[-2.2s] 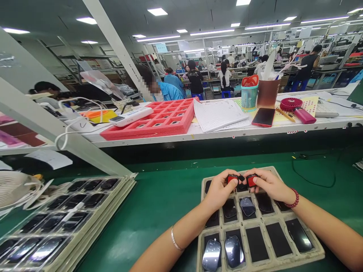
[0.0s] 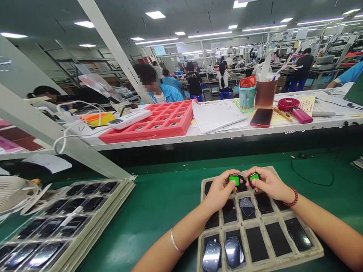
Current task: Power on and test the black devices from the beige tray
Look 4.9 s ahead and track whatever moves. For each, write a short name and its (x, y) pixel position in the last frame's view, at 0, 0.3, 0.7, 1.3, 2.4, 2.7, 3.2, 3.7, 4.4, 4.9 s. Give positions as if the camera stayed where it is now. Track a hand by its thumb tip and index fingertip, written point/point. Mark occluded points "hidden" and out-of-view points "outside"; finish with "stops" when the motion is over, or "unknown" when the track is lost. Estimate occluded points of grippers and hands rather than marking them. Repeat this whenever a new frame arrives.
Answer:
black smartwatch body: (234, 180) (233, 179) (232, 178) (233, 178) (226, 167) (220, 164) (235, 175) (235, 177) (235, 177) (234, 180)
black smartwatch body: (254, 178) (254, 179) (251, 176) (252, 176) (255, 161) (261, 159) (254, 173) (255, 176) (254, 178) (254, 180)
left hand: (238, 181)/(240, 173) (238, 185)/(240, 173) (236, 186)/(238, 172) (237, 185)/(238, 172) (229, 171)/(228, 160) (216, 161)/(230, 163) (240, 183)/(238, 167) (240, 182)/(239, 172) (241, 184)/(239, 172) (241, 182)/(240, 176)
right hand: (250, 182)/(245, 179) (252, 185)/(246, 180) (252, 183)/(244, 173) (252, 184)/(244, 173) (259, 163)/(250, 158) (267, 155)/(250, 160) (250, 181)/(246, 166) (251, 183)/(245, 174) (251, 184)/(244, 177) (252, 184)/(244, 179)

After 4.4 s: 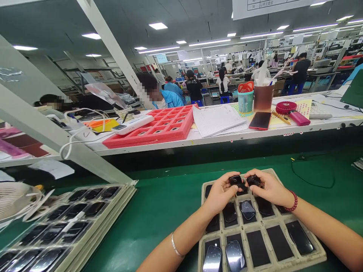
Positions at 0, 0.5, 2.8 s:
black smartwatch body: (235, 180) (234, 183) (241, 185)
right hand: (252, 187)/(244, 179) (252, 187)/(244, 181) (303, 232)/(272, 216)

